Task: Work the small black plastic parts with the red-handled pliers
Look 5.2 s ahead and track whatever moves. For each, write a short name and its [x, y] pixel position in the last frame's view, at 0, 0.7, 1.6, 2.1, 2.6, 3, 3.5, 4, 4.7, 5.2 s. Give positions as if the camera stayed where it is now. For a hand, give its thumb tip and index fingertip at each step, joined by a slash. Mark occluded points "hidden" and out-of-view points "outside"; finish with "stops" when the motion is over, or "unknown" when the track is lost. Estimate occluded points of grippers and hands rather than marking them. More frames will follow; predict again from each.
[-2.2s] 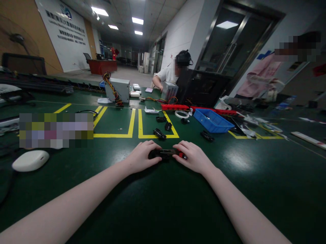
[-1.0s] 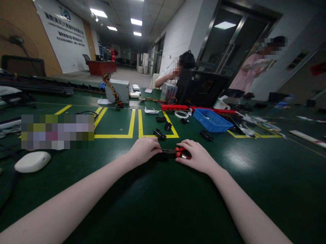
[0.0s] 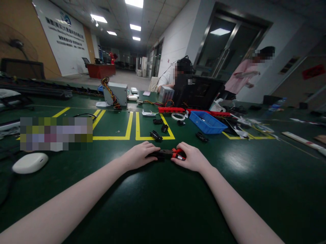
red-handled pliers: [173, 154] [174, 151] [176, 150] [175, 151] [179, 147] [178, 149] [175, 151] stops
right hand: [173, 158]/[177, 153] [173, 157]/[176, 147] [174, 155]/[179, 148] [174, 156]/[178, 149] [179, 152]/[182, 144] [177, 154]/[180, 145] [174, 155]/[177, 146] [174, 156]/[177, 146] [173, 156]/[177, 148] [174, 156]/[178, 149]

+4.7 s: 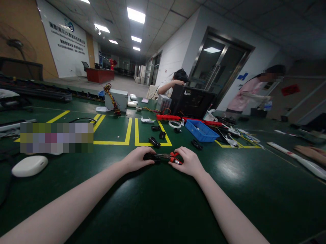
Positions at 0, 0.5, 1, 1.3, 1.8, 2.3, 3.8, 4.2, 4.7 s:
right hand: [171, 162]/[174, 154] [171, 161]/[175, 155] [171, 162]/[174, 155] [171, 162]/[174, 154] [171, 162]/[175, 154] [171, 162]/[175, 155] [172, 160]/[172, 151] [174, 161]/[174, 150] [178, 162]/[178, 153]

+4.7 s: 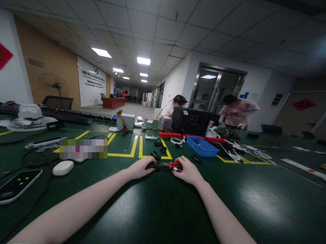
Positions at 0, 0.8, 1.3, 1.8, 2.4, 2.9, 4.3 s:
right hand: [175, 172]/[175, 164] [181, 168]/[177, 161] [177, 168]/[174, 162] [175, 166]/[172, 162] [176, 167]/[172, 161] [175, 168]/[173, 163] [165, 172]/[171, 165]

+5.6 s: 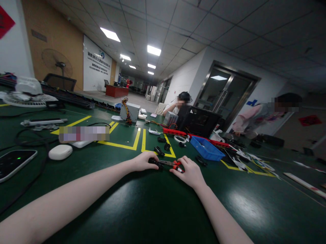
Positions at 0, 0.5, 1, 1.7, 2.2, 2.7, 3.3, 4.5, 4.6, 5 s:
left hand: [158, 168]/[158, 163] [158, 170]/[159, 163] [156, 172]/[158, 165] [156, 170]/[158, 165] [155, 170]/[158, 164] [155, 169]/[159, 162] [156, 170]/[158, 163] [159, 173]/[151, 168] stops
right hand: [171, 169]/[178, 164] [172, 168]/[177, 166] [171, 172]/[176, 166] [175, 168]/[173, 161] [177, 166]/[175, 160] [176, 168]/[174, 162] [175, 169]/[173, 159] [174, 169]/[173, 163] [174, 170]/[173, 163] [176, 168]/[173, 159]

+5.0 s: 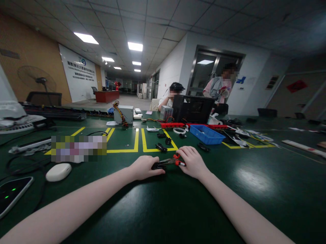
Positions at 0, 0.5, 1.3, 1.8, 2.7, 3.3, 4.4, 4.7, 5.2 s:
right hand: [181, 161]/[176, 153] [182, 163]/[179, 158] [180, 164]/[178, 160] [180, 164]/[178, 160] [180, 165]/[178, 161] [180, 164]/[178, 162] [180, 165]/[178, 162] [179, 165]/[176, 160] [179, 164]/[178, 163]

